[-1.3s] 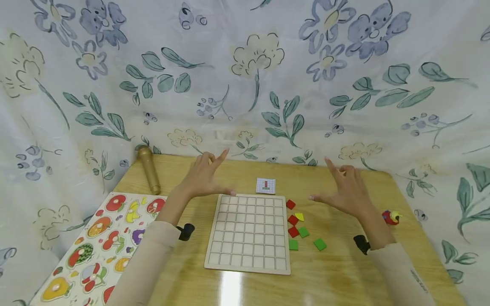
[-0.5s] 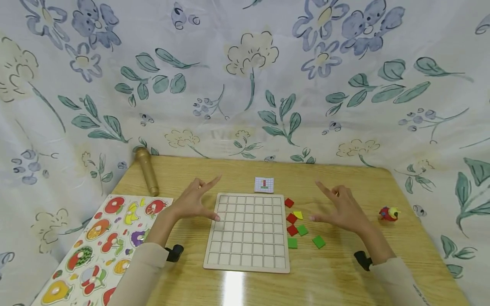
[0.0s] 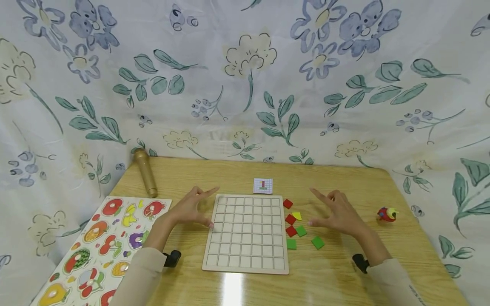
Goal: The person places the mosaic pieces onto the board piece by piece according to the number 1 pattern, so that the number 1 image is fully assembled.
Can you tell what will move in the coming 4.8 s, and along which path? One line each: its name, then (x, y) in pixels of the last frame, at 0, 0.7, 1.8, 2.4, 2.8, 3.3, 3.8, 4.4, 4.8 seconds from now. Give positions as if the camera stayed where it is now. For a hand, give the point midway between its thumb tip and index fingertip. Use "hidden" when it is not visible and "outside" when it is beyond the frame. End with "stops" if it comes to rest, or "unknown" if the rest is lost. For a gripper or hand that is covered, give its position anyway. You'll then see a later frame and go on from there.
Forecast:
yellow triangular mosaic tile: (297, 216) (297, 216) (297, 216) (299, 219) (299, 220) (300, 219) (297, 214) (283, 210) (273, 210)
right hand: (306, 206) (301, 210) (293, 214) (293, 217) (296, 221) (296, 221) (293, 216) (279, 213) (268, 212)

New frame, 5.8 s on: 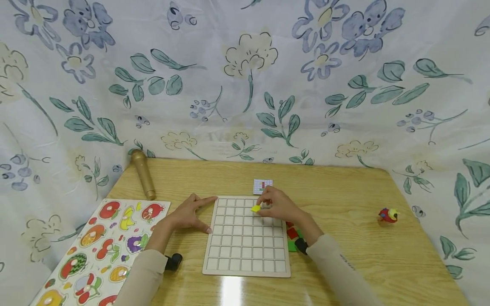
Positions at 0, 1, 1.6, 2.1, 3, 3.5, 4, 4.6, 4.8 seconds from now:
yellow triangular mosaic tile: (256, 209) (242, 209) stops
right hand: (251, 211) (238, 212) (235, 213) (234, 212) (256, 203) (273, 201) (282, 202) (283, 205) (284, 206)

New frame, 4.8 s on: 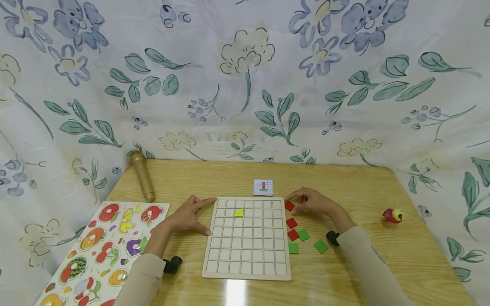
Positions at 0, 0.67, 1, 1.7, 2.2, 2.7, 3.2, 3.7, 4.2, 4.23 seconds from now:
red square mosaic tile: (289, 206) (292, 206) (291, 205) (286, 202) (277, 203) (269, 205) (258, 207) (251, 209) stops
right hand: (284, 206) (288, 208) (288, 207) (282, 204) (273, 205) (264, 207) (253, 210) (246, 212) stops

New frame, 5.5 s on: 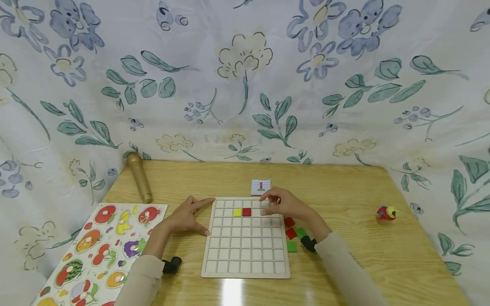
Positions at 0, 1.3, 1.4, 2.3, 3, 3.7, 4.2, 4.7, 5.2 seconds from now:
red square mosaic tile: (289, 222) (289, 222) (289, 222) (289, 222) (289, 223) (286, 222) (277, 221) (267, 222) (256, 222)
right hand: (256, 208) (279, 216) (280, 217) (283, 224) (286, 227) (282, 225) (273, 224) (262, 224) (252, 225)

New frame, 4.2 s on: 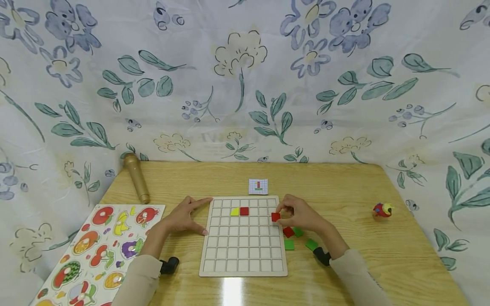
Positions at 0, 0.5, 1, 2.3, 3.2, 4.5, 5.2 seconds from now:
red square mosaic tile: (276, 217) (266, 218) (255, 218) (245, 216) stops
right hand: (272, 219) (261, 220) (251, 220) (241, 218) (238, 220) (270, 214) (281, 220)

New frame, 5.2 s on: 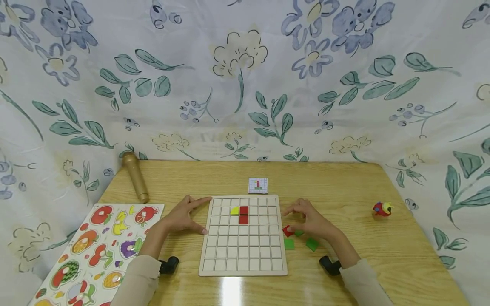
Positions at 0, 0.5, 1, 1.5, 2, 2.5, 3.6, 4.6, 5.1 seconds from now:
red square mosaic tile: (288, 230) (288, 230) (288, 231) (288, 227) (286, 221) (278, 220) (258, 222) (245, 223) (243, 223)
right hand: (279, 222) (283, 231) (284, 234) (284, 231) (280, 224) (273, 223) (254, 226) (242, 227) (237, 227)

